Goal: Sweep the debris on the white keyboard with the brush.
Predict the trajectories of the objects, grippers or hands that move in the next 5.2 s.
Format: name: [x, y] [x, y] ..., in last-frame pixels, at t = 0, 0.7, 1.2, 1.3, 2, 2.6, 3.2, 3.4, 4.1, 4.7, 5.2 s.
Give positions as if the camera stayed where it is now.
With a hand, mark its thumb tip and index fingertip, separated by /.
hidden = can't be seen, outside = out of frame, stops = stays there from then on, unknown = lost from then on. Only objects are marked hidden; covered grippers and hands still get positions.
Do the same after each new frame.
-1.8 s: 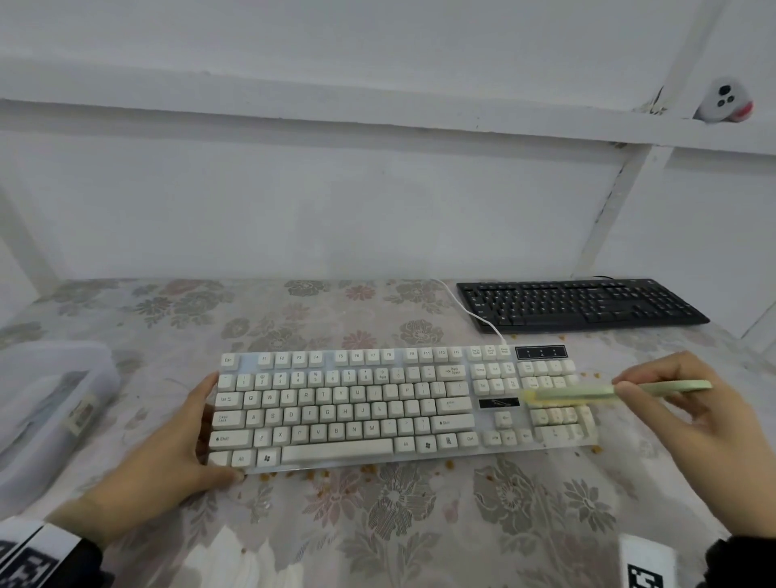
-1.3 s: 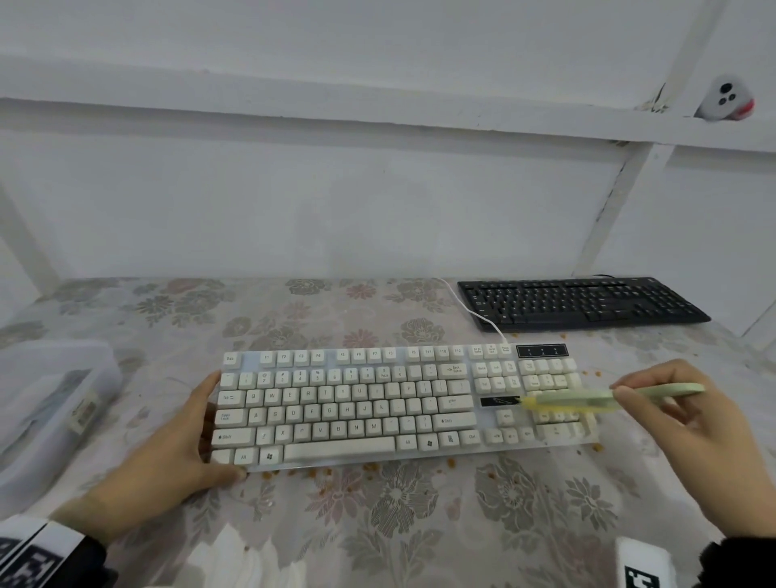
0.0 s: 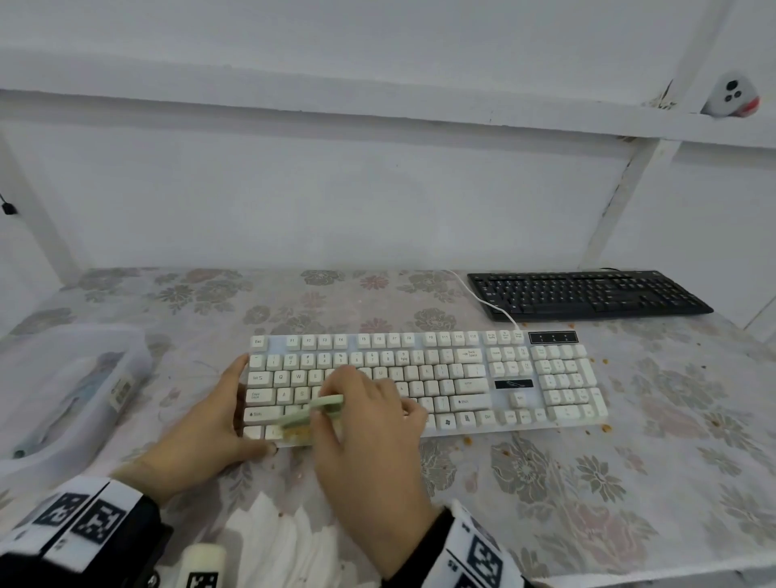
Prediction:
green hand brush with yellow bristles: [308, 413] [275, 419] [338, 399] [334, 409] [402, 397] [474, 399] [508, 396] [551, 378] [566, 391] [595, 390] [632, 386]
right hand: [310, 417]/[305, 404] [274, 420]/[278, 412] [347, 389]/[355, 391] [344, 398]/[355, 400] [405, 391]/[413, 392] [482, 390]/[489, 392] [523, 388]/[532, 397] [566, 368]/[576, 377] [579, 379]/[590, 385] [617, 380]/[620, 377] [644, 374]/[652, 371]

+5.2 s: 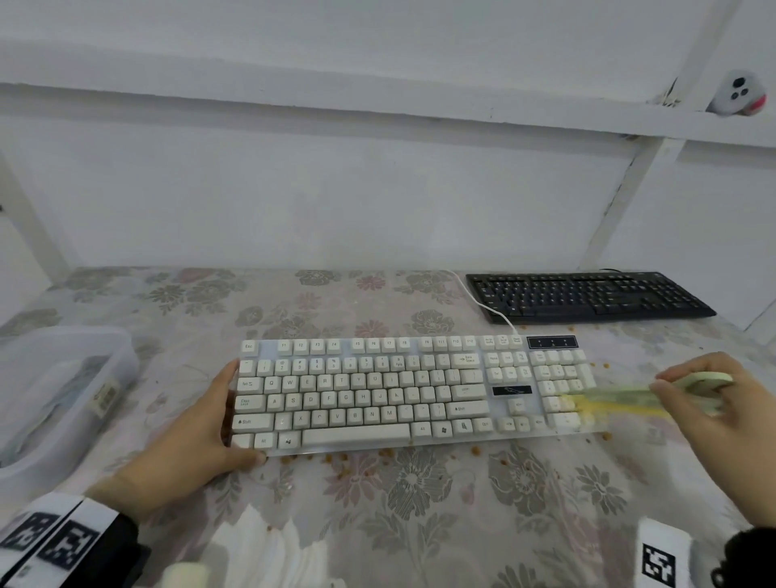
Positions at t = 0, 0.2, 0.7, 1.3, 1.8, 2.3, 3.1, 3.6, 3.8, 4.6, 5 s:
green hand brush with yellow bristles: [635, 396] [542, 389] [283, 449] [307, 459] [442, 433] [481, 436] [486, 426] [537, 418] [581, 413] [575, 422] [554, 425]
left hand: [266, 458]/[266, 359] [265, 457]/[268, 358] [280, 450]/[275, 355] [265, 456]/[267, 354] [263, 457]/[266, 355] [261, 457]/[266, 354] [261, 460]/[269, 356] [263, 457]/[268, 356] [261, 457]/[266, 356] [263, 457]/[270, 359] [269, 461]/[270, 355]
right hand: [648, 383]/[657, 381] [543, 385]/[557, 395] [290, 453]/[299, 447] [313, 465]/[321, 450] [443, 430]/[453, 438] [491, 438]/[499, 434] [501, 423]/[511, 427] [555, 411]/[566, 417] [584, 399]/[600, 401] [589, 416]/[607, 425] [572, 420]/[583, 425]

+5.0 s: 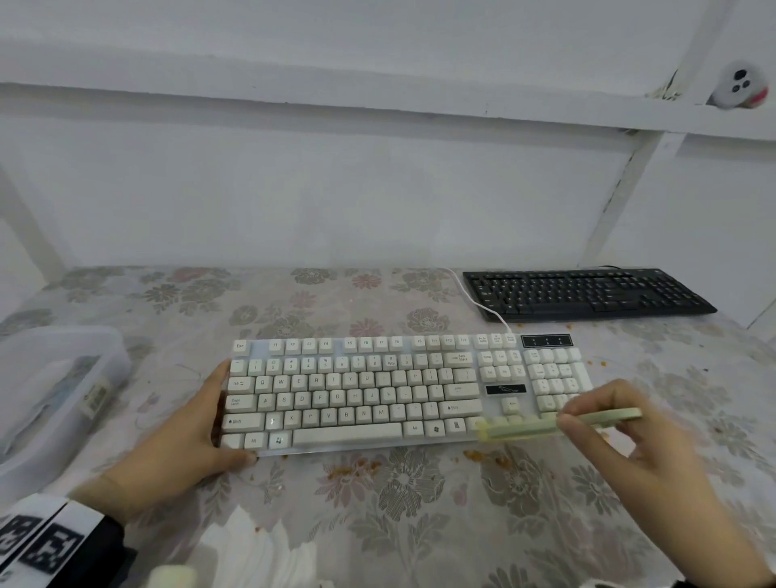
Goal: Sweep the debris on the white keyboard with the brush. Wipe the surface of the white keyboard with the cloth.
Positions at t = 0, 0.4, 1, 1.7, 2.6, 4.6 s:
green hand brush with yellow bristles: [546, 426] [613, 418] [622, 420] [680, 414] [615, 413] [234, 386]
left hand: [258, 462]/[260, 355] [257, 458]/[259, 355] [258, 459]/[259, 355] [254, 453]/[261, 358] [257, 463]/[276, 375] outside
right hand: [564, 420]/[575, 425] [643, 414]/[641, 406] [646, 408]/[654, 411] [713, 401]/[713, 404] [665, 419]/[634, 396] [166, 314]/[194, 320]

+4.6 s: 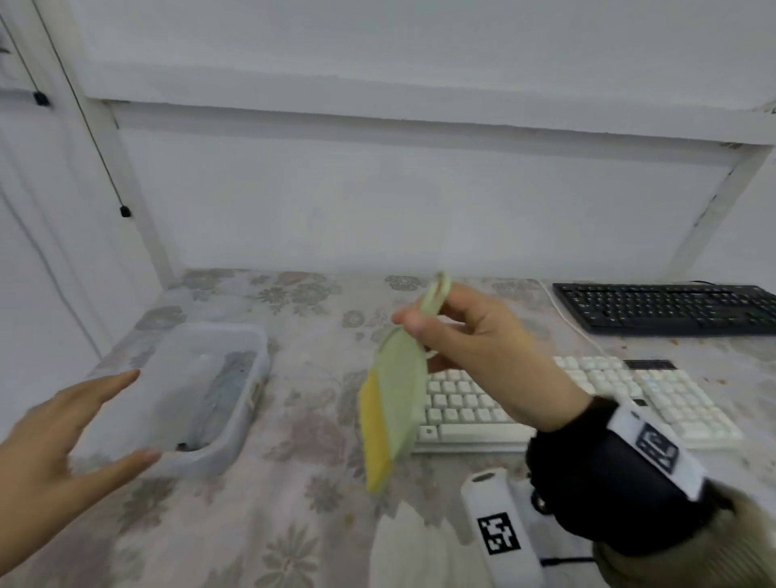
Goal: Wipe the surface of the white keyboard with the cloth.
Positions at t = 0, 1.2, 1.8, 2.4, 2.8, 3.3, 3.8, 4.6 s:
green hand brush with yellow bristles: [399, 386] [178, 392] [161, 397] [161, 400] stops
folded gray cloth: [219, 399] [219, 399] [215, 407] [210, 365] [353, 302] [503, 357] [518, 372] [491, 375]
white keyboard: [564, 404] [564, 404] [564, 404] [564, 404] [564, 404] [564, 404] [534, 398] [535, 400]
left hand: [126, 493]/[121, 398] [68, 470]/[130, 351] [64, 463]/[131, 362] [65, 466]/[131, 367] unknown
right hand: [402, 316]/[396, 322] [195, 346]/[206, 360] [228, 374]/[248, 366] [236, 326]/[249, 314] [376, 266]/[389, 260] [495, 337]/[492, 308] [497, 346]/[493, 323] [453, 336]/[465, 351]

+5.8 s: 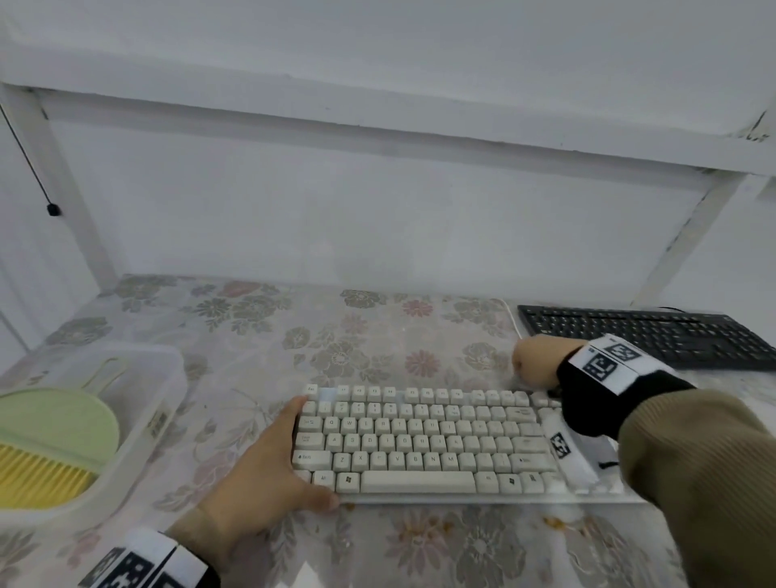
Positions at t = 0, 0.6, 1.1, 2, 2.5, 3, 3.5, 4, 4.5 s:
folded gray cloth: hidden [402, 406] [431, 401] [481, 392] [585, 399] [586, 399] [487, 362] [326, 394] [338, 382]
left hand: [337, 502]/[323, 396] [331, 503]/[328, 412] [335, 505]/[331, 406] [336, 504]/[332, 403] [334, 504]/[333, 405] [331, 505]/[332, 409] [337, 502]/[327, 394] [334, 502]/[332, 408] [334, 502]/[332, 405]
right hand: [514, 373]/[520, 382] [362, 377]/[374, 382] [555, 381]/[542, 391] [473, 385]/[472, 393] [587, 386]/[568, 387] [583, 384]/[566, 386] [465, 354]/[467, 363] [329, 387]/[325, 391] [339, 369]/[337, 377]

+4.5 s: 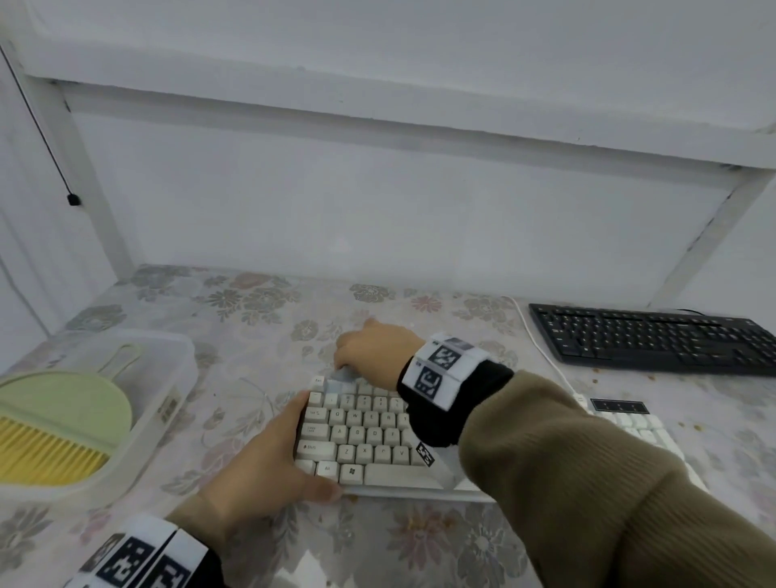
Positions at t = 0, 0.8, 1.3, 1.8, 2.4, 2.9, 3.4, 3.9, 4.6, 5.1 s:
folded gray cloth: [344, 375] [416, 393] [346, 356] [337, 394] [378, 393] [414, 394] [357, 359] [337, 390] [397, 392] [410, 389]
right hand: [346, 362]/[344, 370] [415, 376]/[413, 390] [340, 349]/[340, 355] [339, 380]/[332, 391] [380, 387]/[371, 390] [413, 379]/[405, 391] [351, 353]/[352, 359] [335, 376]/[331, 385] [399, 384]/[386, 388] [409, 374]/[410, 378]

